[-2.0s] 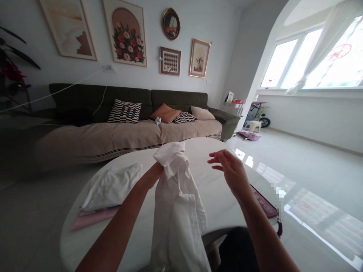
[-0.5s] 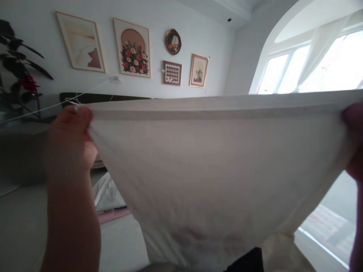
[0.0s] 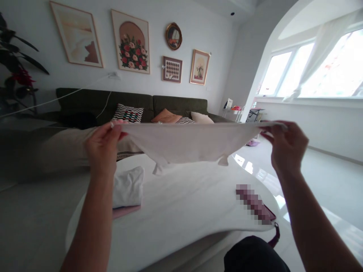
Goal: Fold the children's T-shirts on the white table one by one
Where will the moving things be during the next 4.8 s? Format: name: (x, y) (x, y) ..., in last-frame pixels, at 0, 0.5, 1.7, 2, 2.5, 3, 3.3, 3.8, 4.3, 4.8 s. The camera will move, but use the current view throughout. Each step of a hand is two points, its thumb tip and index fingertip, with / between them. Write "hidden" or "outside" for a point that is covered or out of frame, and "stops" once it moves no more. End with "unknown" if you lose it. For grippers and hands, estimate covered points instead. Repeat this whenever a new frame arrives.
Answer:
white child's T-shirt with pink print: (192, 142) (190, 200) (168, 203) (178, 199) (181, 179) (183, 156) (192, 168) (191, 196) (190, 194) (188, 188)
left hand: (121, 128)/(120, 122) (153, 232)/(158, 233) (161, 221)/(163, 223) (182, 213)/(182, 205) unknown
right hand: (273, 128)/(270, 124) (241, 222)/(234, 218) (167, 245)/(161, 224) (191, 223)/(194, 209) unknown

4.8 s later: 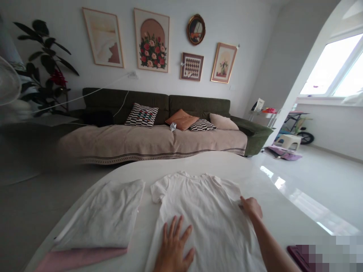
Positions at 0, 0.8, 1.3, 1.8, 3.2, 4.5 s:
white child's T-shirt with pink print: (201, 223) (202, 221) (205, 220) (213, 224) (208, 225) (208, 248)
left hand: (194, 252)/(192, 227) (194, 254)/(192, 227) (195, 254)/(192, 227) (190, 257)/(190, 226) (192, 253)/(190, 226) outside
right hand: (242, 197)/(244, 205) (229, 186)/(229, 182) (190, 188)/(189, 184) (178, 181)/(179, 183) (177, 172)/(177, 170) outside

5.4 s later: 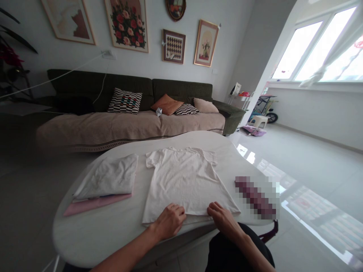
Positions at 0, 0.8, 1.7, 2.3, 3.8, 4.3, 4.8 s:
white child's T-shirt with pink print: (185, 184) (186, 182) (184, 178) (184, 172) (199, 138) (192, 119) (187, 167)
left hand: (183, 223)/(184, 222) (183, 214)/(184, 216) (195, 211)/(188, 199) (171, 193)/(174, 197) (77, 56)/(89, 42) (140, 81)/(141, 85) (156, 182)/(159, 182)
right hand: (215, 214)/(210, 218) (210, 215)/(206, 216) (208, 190)/(205, 192) (217, 189)/(211, 189) unknown

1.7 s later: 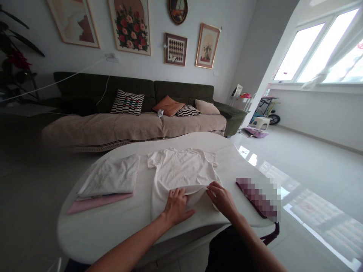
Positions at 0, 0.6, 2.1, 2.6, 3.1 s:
white child's T-shirt with pink print: (184, 178) (184, 172) (199, 137) (193, 120) (187, 167)
left hand: (195, 211)/(188, 198) (172, 193)/(174, 197) (88, 62)/(98, 49) (144, 84)/(144, 87) (157, 181)/(160, 182)
right hand: (208, 190)/(205, 192) (217, 190)/(211, 189) unknown

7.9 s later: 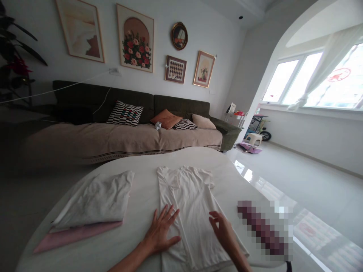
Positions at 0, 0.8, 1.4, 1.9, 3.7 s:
white child's T-shirt with pink print: (192, 215) (191, 199) (182, 206) (189, 215) (180, 212)
left hand: (181, 241)/(179, 211) (178, 238)/(179, 212) (180, 237)/(179, 211) (180, 237)/(179, 212) (169, 189)/(169, 190)
right hand: (211, 220)/(209, 216) (207, 174)/(209, 177) (176, 184)/(175, 182) (203, 202)/(204, 194) (189, 186)/(190, 188)

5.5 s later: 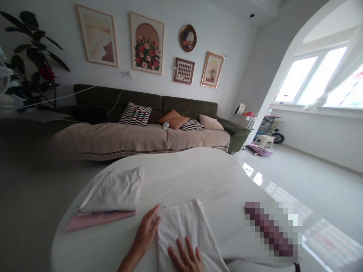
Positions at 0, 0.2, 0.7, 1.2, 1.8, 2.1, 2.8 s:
white child's T-shirt with pink print: (186, 236) (181, 230) (193, 201) (200, 209) stops
phone in purple case with strap: (269, 229) (269, 229) (269, 229) (262, 221) (269, 227) outside outside
left hand: (159, 218)/(159, 208) (151, 221)/(152, 212) (152, 225)/(152, 214) (202, 218)/(199, 204) stops
right hand: (181, 264)/(168, 249) (186, 252)/(175, 236) (209, 203)/(204, 201) (259, 227)/(269, 226) (269, 230)/(276, 227) outside/(321, 259) outside

